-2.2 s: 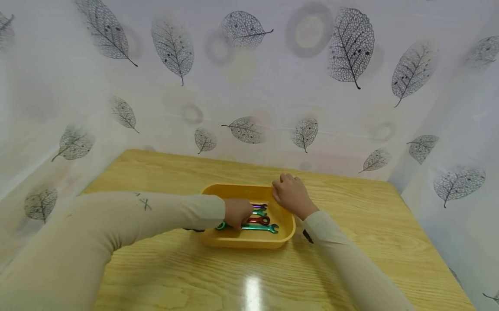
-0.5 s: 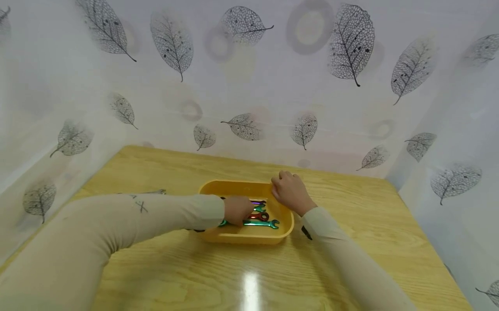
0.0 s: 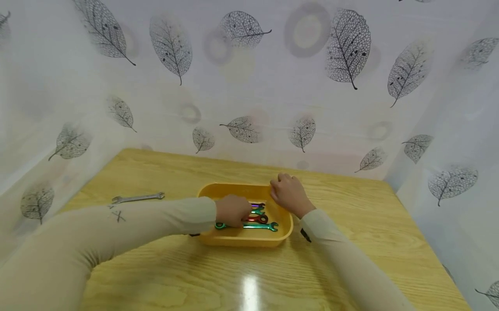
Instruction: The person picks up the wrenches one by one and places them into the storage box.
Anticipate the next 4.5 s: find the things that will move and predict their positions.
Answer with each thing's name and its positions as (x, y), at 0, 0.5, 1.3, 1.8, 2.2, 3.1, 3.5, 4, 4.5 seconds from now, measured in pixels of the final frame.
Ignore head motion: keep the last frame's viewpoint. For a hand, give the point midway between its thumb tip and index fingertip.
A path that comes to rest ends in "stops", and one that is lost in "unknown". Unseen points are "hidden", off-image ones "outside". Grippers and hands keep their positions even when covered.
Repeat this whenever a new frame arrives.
left hand: (242, 223) (240, 206) (204, 177) (180, 169) (160, 168) (130, 186) (122, 196) (119, 210) (114, 217)

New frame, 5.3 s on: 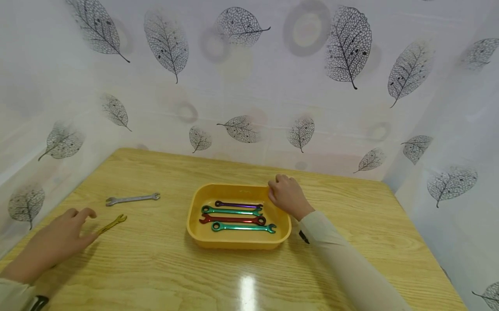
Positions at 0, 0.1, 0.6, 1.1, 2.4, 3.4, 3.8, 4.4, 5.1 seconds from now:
gold ratchet wrench: (98, 233) (98, 233) (89, 237) (85, 237) (84, 239) (83, 238) (83, 240) (88, 237) (89, 238)
left hand: (95, 227) (94, 228) (88, 234) (83, 241) (83, 243) (87, 239) (87, 240) (93, 237) (92, 239)

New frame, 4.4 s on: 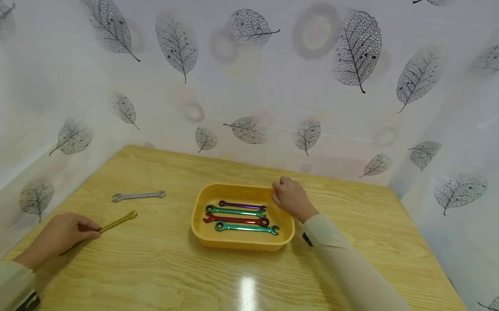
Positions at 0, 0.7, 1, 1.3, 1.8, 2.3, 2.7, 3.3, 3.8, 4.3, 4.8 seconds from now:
gold ratchet wrench: (101, 231) (101, 231) (100, 232) (101, 233) (100, 233) (99, 232) (98, 229) (105, 216) (119, 201) (139, 194) (167, 187)
left hand: (99, 233) (98, 234) (99, 235) (99, 236) (95, 236) (94, 236) (92, 234) (101, 222) (115, 207) (135, 200) (163, 193)

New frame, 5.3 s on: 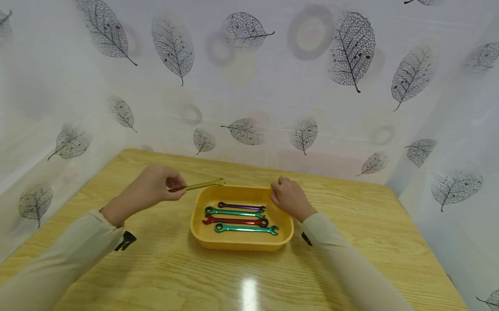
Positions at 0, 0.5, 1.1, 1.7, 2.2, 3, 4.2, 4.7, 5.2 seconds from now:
gold ratchet wrench: (187, 188) (206, 190) (227, 200) (242, 214) (248, 224) (249, 231) (248, 235) stops
left hand: (183, 193) (202, 193) (224, 203) (239, 215) (245, 227) (246, 236) stops

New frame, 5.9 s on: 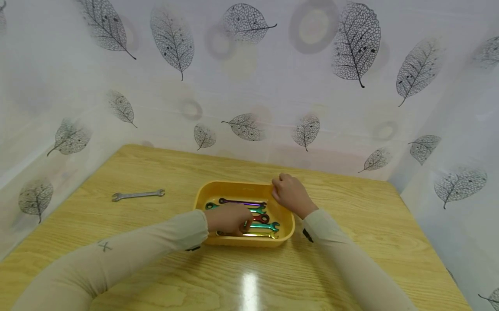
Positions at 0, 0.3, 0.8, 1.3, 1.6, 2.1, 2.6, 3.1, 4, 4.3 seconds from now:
left hand: (244, 235) (244, 229) (242, 218) (232, 199) (216, 188) (175, 180) (144, 178) (133, 187) (136, 196) (133, 197)

